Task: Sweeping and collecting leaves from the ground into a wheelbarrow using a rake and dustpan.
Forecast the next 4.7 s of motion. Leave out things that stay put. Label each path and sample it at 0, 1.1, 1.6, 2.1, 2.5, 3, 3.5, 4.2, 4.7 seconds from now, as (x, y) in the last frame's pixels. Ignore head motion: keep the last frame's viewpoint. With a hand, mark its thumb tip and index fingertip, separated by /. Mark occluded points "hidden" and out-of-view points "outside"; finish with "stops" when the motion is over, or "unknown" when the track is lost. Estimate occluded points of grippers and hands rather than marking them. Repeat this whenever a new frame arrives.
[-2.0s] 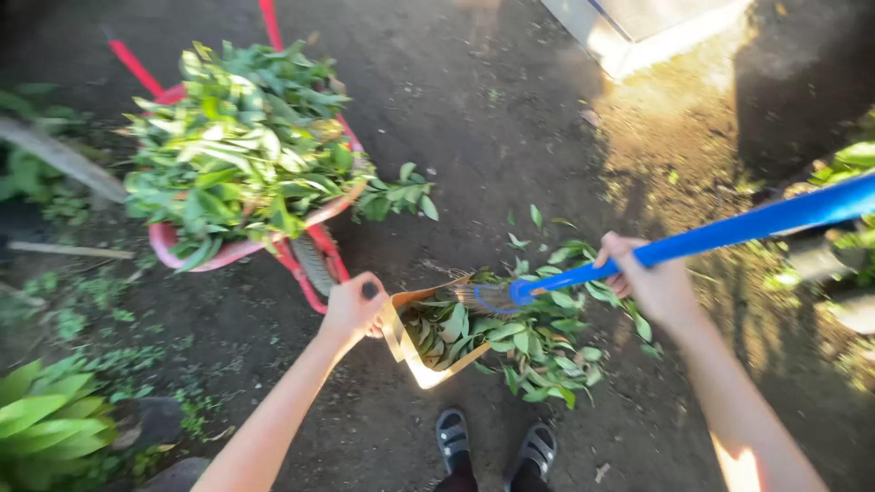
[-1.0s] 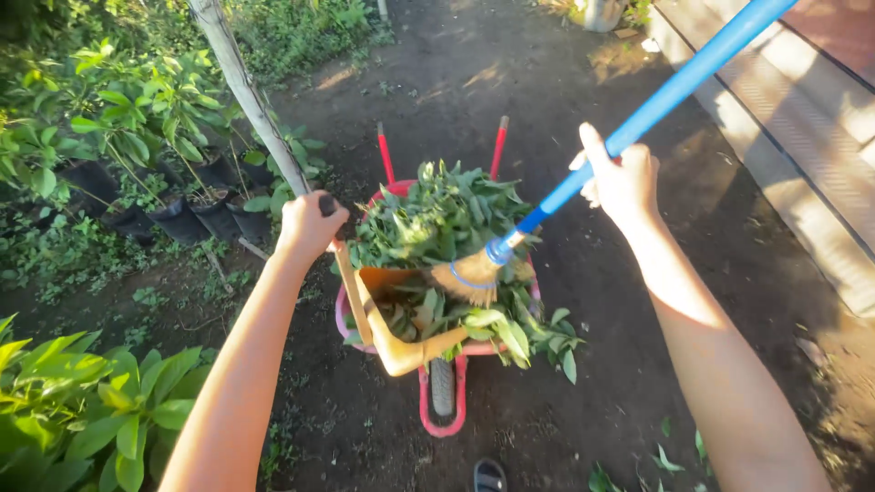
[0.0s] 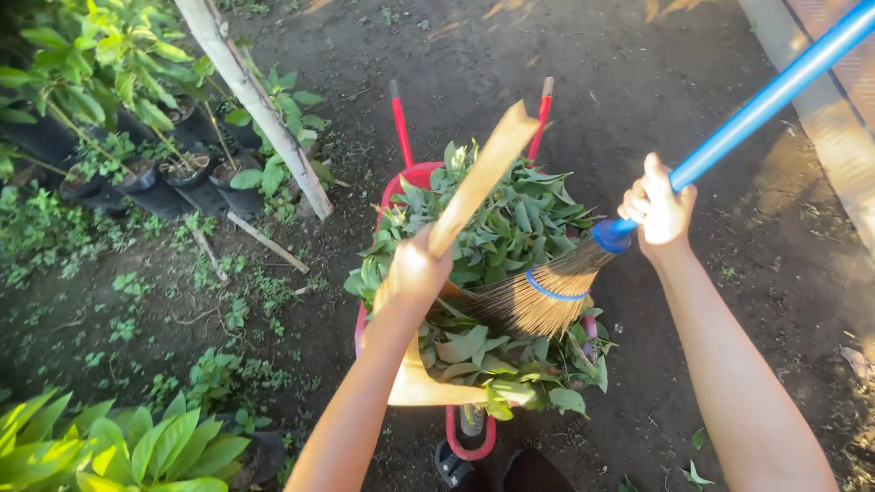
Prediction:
blue-handled broom: (636, 219) (692, 169) (698, 233) (722, 390) outside outside outside outside outside
yellow dustpan with wooden handle: (431, 348) (385, 171) (314, 234) (306, 489) outside outside outside outside outside
bunch of green leaves: (485, 355) (455, 303) (459, 339) (459, 339) hidden hidden hidden hidden hidden
left hand: (446, 240)/(441, 235) (551, 60)/(550, 57) (408, 75)/(399, 58) (225, 323)/(212, 336) outside outside outside outside outside
right hand: (653, 155)/(656, 191) (713, 105)/(713, 148) (731, 164)/(728, 208) (742, 327)/(739, 373) outside outside outside outside outside

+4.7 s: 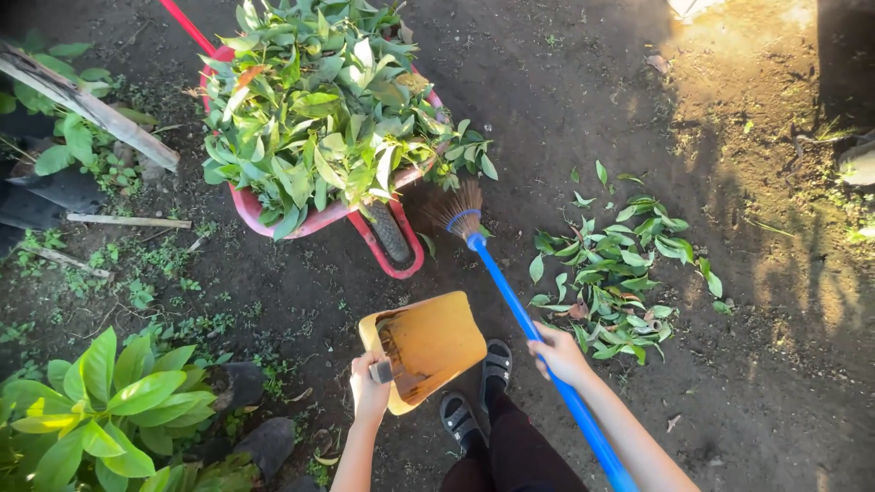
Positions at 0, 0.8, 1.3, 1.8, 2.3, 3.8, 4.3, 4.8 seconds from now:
blue-handled broom: (520, 314) (571, 275) (500, 172) (540, 201) (545, 232) (595, 311) (581, 215) (619, 262)
yellow dustpan with wooden handle: (424, 348) (435, 337) (454, 267) (462, 246) (472, 263) (474, 309) (503, 308) (508, 301)
pile of green leaves: (615, 276) (615, 276) (615, 276) (615, 276) (615, 276) (615, 276) (615, 276) (621, 252)
left hand: (388, 361)/(381, 360) (405, 329)/(390, 316) (420, 289)/(419, 301) (433, 268)/(430, 276) (446, 278)/(437, 281) (451, 307)/(441, 307) (479, 322)/(468, 313) (488, 315)/(478, 319)
right hand: (530, 346)/(527, 320) (575, 306)/(572, 294) (498, 180)/(493, 178) (580, 244)/(570, 231) (560, 248)/(548, 242) (609, 369)/(609, 367) (582, 232)/(585, 239) (626, 283)/(620, 283)

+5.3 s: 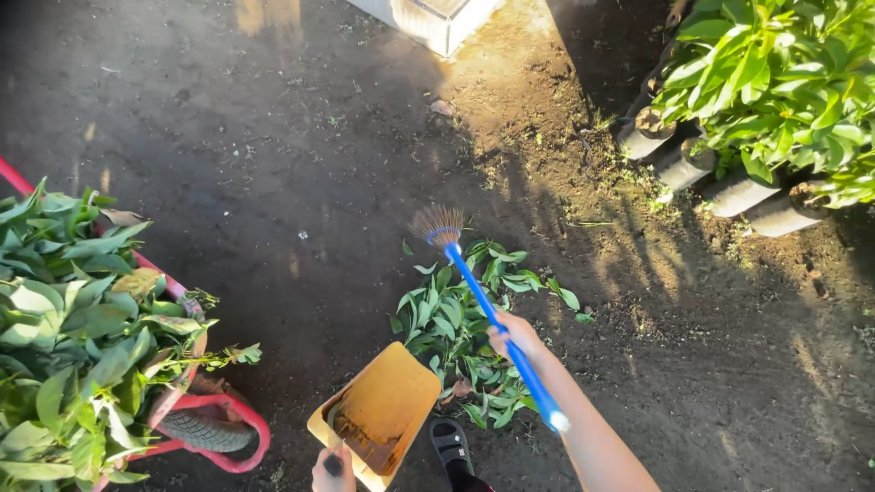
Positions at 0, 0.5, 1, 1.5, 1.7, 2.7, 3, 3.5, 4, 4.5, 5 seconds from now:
blue-handled broom: (485, 307) (502, 378) (509, 294) (522, 407) (563, 443) (650, 456) (644, 343) (589, 363) (627, 337) (618, 376) (492, 348)
yellow dustpan with wooden handle: (377, 413) (399, 413) (403, 435) (406, 441) (411, 446) (446, 451) (460, 445) (462, 461) (453, 461) (433, 490) outside
pile of green leaves: (472, 325) (487, 322) (473, 331) (497, 346) (499, 359) (511, 371) (497, 361) (478, 356) (473, 347) (468, 375) (447, 354)
left hand: (348, 445)/(343, 449) (365, 440)/(357, 445) (371, 461)/(366, 465) (379, 457)/(366, 450) (376, 456)/(362, 450) (406, 470)/(399, 476) (419, 479)/(415, 485) outside outside outside outside
right hand: (494, 312)/(493, 317) (526, 395)/(531, 415) (512, 295)/(509, 297) (534, 419)/(534, 421) (580, 465)/(574, 460) outside/(665, 472) (674, 380)/(665, 363) (616, 385)/(605, 369) (653, 368)/(647, 356) (674, 401)/(643, 376) (508, 362)/(504, 359)

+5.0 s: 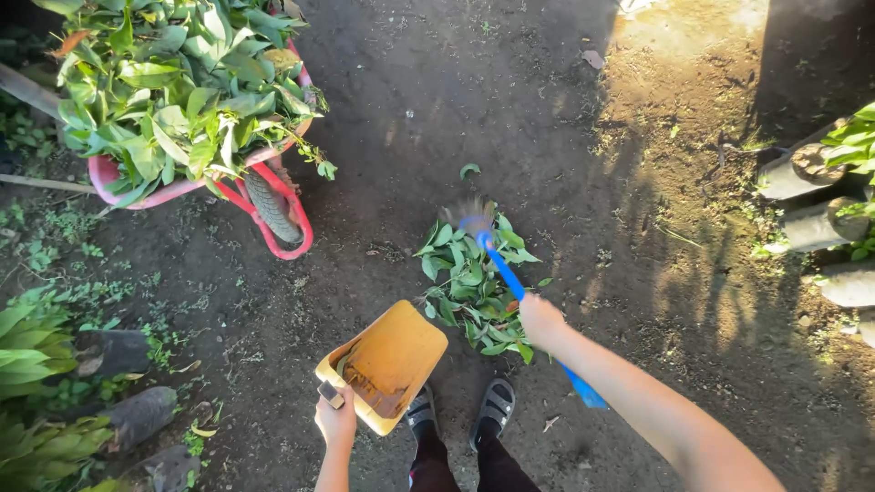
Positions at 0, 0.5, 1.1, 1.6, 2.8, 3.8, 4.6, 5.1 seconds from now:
blue-handled broom: (520, 291) (560, 321) (500, 293) (545, 337) (525, 414) (431, 443) (536, 305) (581, 268)
yellow dustpan with wooden handle: (384, 365) (374, 368) (363, 353) (351, 344) (330, 327) (323, 348) (339, 350) (353, 337)
pile of green leaves: (476, 280) (476, 304) (477, 293) (474, 303) (469, 311) (436, 334) (451, 321) (451, 321)
left hand: (347, 384)/(343, 390) (341, 381)/(333, 380) (325, 374)/(320, 381) (323, 356)/(318, 352) (343, 352)/(339, 343) (339, 352)/(326, 351) (335, 350)/(327, 352) (348, 345)/(340, 345)
right hand: (526, 310)/(524, 306) (599, 366)/(582, 329) (523, 325)/(517, 302) (580, 397)/(569, 354) (520, 483)/(542, 445) outside/(452, 474) (527, 322)/(538, 305) (556, 258)/(549, 262)

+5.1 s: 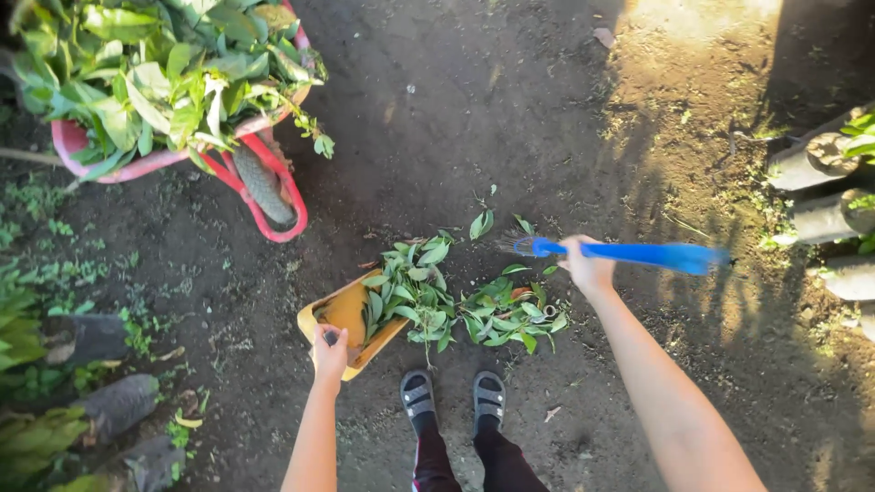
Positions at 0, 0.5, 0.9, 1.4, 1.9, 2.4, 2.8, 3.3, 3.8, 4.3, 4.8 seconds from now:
blue-handled broom: (595, 250) (483, 306) (571, 316) (547, 401) (508, 423) (481, 400) (499, 387) (525, 335) (432, 376) (414, 356) (375, 317)
yellow dustpan with wooden handle: (350, 321) (348, 327) (350, 332) (334, 328) (326, 338) (321, 325) (324, 325) (324, 328) (311, 338) (303, 359) (300, 364)
pile of green leaves: (458, 301) (436, 316) (441, 320) (441, 320) (380, 340) (388, 319) (380, 301) (390, 298) (326, 321) (299, 342) (253, 355)
left hand: (345, 329)/(336, 330) (357, 341)/(347, 343) (350, 351)/(342, 347) (314, 365)/(310, 359) (314, 369)/(310, 362) (326, 355)/(322, 344) (326, 360)/(323, 348) (324, 360)/(320, 354) (306, 387)/(301, 379) (286, 406)/(279, 403) (274, 414)/(269, 414)
right hand: (569, 240)/(561, 243) (461, 315)/(473, 317) (554, 320)/(561, 324) (533, 399)/(533, 400) (489, 420)/(480, 419) (460, 395)/(456, 398) (477, 382)/(467, 383) (514, 340)/(513, 340) (411, 386)/(411, 384) (377, 363)/(381, 361) (363, 330)/(367, 331)

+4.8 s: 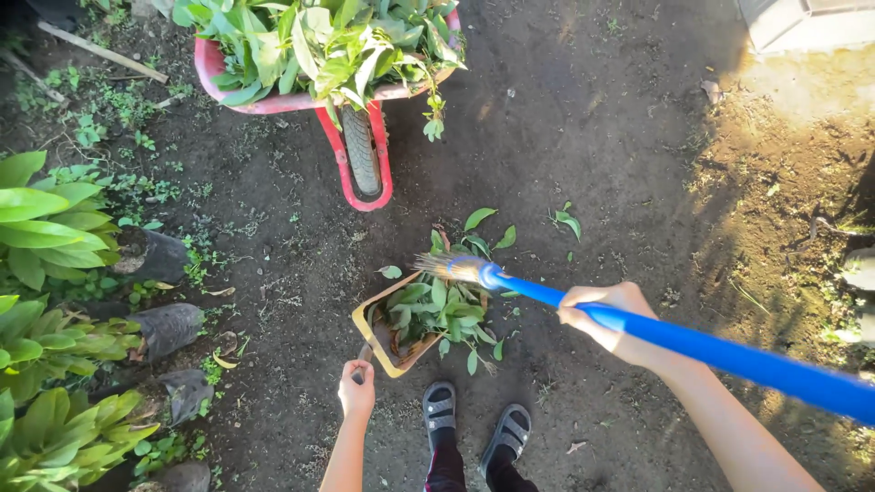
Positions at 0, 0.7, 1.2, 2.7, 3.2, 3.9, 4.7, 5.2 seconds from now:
blue-handled broom: (581, 305) (565, 311) (567, 361) (850, 176) outside outside outside outside
yellow dustpan with wooden handle: (402, 324) (405, 318) (407, 309) (399, 195) (350, 13) outside outside outside
pile of green leaves: (440, 306) (442, 297) (441, 299) (435, 172) (389, 21) outside outside outside
left hand: (370, 364)/(365, 363) (379, 369)/(376, 361) (384, 350)/(381, 341) (215, 60)/(207, 74) outside (280, 3)/outside outside outside
right hand: (564, 314)/(565, 315) (535, 310)/(535, 308) (538, 356)/(538, 356) outside outside outside outside outside

